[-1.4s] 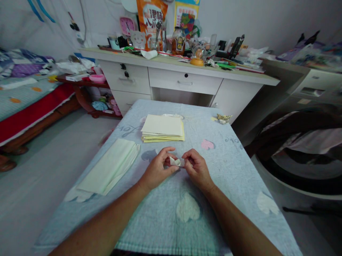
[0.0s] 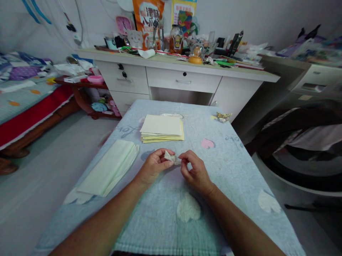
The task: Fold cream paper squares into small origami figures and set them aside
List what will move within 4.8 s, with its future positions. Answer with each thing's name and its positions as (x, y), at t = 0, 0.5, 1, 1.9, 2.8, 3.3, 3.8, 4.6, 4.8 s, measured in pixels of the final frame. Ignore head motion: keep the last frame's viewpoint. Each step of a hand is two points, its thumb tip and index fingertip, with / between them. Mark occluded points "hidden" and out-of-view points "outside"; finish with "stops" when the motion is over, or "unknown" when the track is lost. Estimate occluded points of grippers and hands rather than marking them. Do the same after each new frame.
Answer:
small cream origami figure: (172, 158) (172, 160) (174, 161) (175, 162) (179, 160) (178, 159) (178, 164) stops
left hand: (174, 163)/(173, 155) (174, 161)/(170, 157) (173, 160)/(171, 157) (175, 163)/(175, 164) (174, 159)/(174, 161) (175, 160)/(176, 158) (179, 165)/(180, 160) stops
right hand: (184, 165)/(178, 160) (177, 169)/(175, 162) (177, 166)/(176, 165) (177, 164)/(176, 167) (181, 163)/(179, 157) (179, 163)/(179, 160) (180, 160)/(182, 158) (180, 161)/(182, 159) (180, 163)/(181, 161)

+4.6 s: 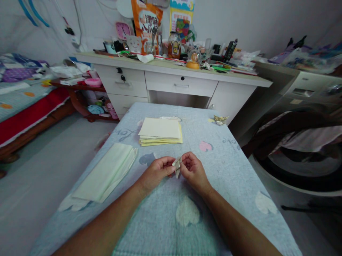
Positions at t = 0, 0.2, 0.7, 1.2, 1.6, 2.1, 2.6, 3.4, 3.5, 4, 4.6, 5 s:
left hand: (178, 168)/(179, 164) (177, 168)/(178, 166) (178, 170)/(175, 170) (175, 169)/(178, 170) (176, 170)/(177, 171) (174, 163)/(177, 164) (178, 166)/(178, 163) (171, 162)/(175, 163) (171, 162)/(175, 163) (173, 163)/(177, 164) (170, 160)/(173, 160) (168, 156)/(170, 162)
right hand: (178, 164)/(181, 162) (178, 166)/(180, 164) (178, 167)/(179, 165) (178, 167)/(179, 166) (176, 168)/(178, 167) (178, 167)/(181, 162) (179, 166)/(178, 164) (180, 169)/(176, 166) (180, 170)/(176, 166) (179, 169)/(176, 166) (179, 171)/(177, 162) (181, 167)/(179, 160)

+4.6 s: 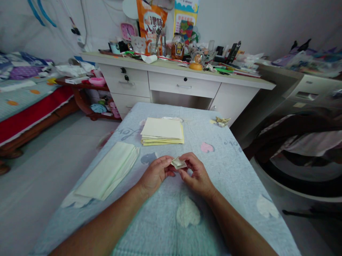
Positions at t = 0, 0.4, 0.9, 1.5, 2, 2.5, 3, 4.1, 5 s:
small cream origami figure: (178, 164) (177, 162) (174, 160) (175, 163) (177, 164) (177, 163) (177, 162) (172, 163) (177, 164)
left hand: (172, 160)/(175, 161) (170, 157)/(172, 162) (167, 154)/(169, 160) (172, 161)/(173, 152) (167, 164)/(173, 157) (165, 163)/(173, 155) (176, 173)/(176, 152) (174, 166)/(175, 155) (171, 168)/(176, 159)
right hand: (181, 171)/(179, 162) (183, 168)/(181, 160) (186, 165)/(183, 167) (185, 166)/(181, 167) (191, 167)/(184, 160) (186, 165)/(183, 167) (189, 164)/(185, 165) (184, 164)/(183, 165) (187, 165)/(185, 167)

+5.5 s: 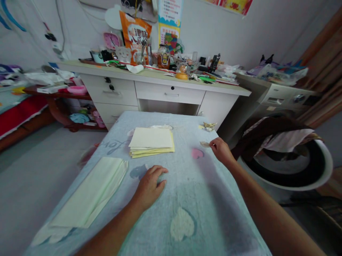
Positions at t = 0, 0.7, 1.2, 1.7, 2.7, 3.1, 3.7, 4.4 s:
small cream origami figure: (205, 144) (214, 133) stops
left hand: (164, 181)/(168, 173) (164, 182)/(169, 176) (164, 182)/(169, 177) (164, 182)/(169, 177) (164, 182)/(169, 177) (162, 176)/(166, 174) (154, 170)/(158, 168) (153, 170)/(158, 168)
right hand: (212, 146)/(210, 147) (219, 137)/(217, 133) (215, 138)/(213, 136) (216, 136)/(213, 135) (207, 144)/(205, 141) (181, 152)/(177, 148) (160, 148)/(159, 139) (170, 143)/(169, 138)

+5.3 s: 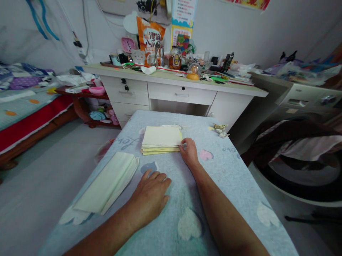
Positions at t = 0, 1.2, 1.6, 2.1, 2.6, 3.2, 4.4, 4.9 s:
cream paper square: (162, 136) (162, 135) (162, 135) (163, 135) (163, 136) (165, 137) (183, 165) (189, 160)
left hand: (166, 194)/(173, 186) (162, 157)/(166, 151) (161, 154)/(164, 146) (162, 154)/(163, 144) (162, 156)/(166, 147) (166, 158)/(165, 147) (170, 171)/(171, 167) (170, 166)/(167, 155)
right hand: (182, 145)/(180, 143) (177, 146)/(175, 145) (177, 145)/(175, 146) (178, 146)/(176, 147) (180, 146)/(176, 147) (185, 150)/(181, 152) (204, 168)/(205, 168) (202, 169)/(202, 158)

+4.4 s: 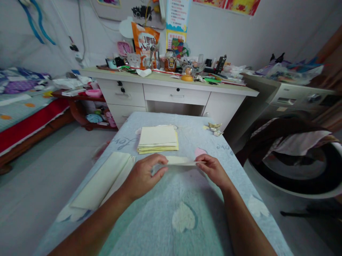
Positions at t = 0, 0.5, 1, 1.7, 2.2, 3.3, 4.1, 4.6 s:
cream paper square: (176, 161) (182, 157) (172, 167) (174, 176) (172, 171) (174, 173) stops
left hand: (164, 168)/(165, 164) (165, 163)/(162, 153) (163, 166)/(152, 151) (164, 172)/(163, 161) (156, 194)/(169, 171) (165, 177)/(168, 171) (164, 177)/(166, 170) (163, 177)/(165, 170)
right hand: (197, 164)/(198, 165) (194, 165)/(195, 155) (191, 165)/(186, 159) (182, 185)/(177, 177) (184, 175)/(180, 178) (184, 171)/(186, 159) stops

